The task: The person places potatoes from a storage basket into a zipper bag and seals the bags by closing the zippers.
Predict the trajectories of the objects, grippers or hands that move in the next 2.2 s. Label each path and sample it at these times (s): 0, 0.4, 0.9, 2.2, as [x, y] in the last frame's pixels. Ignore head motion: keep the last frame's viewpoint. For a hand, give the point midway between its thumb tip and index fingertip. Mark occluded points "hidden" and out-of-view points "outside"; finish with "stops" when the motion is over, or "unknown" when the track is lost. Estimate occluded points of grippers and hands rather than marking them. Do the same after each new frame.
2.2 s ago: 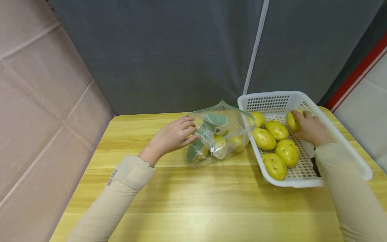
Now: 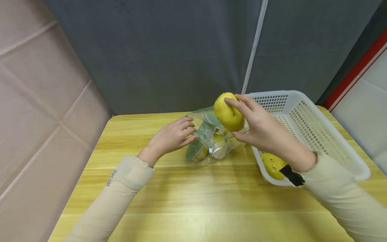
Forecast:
yellow potato: [229, 112] [228, 118] [227, 120] [223, 136]
right hand: [232, 116] [230, 123] [229, 126] unknown

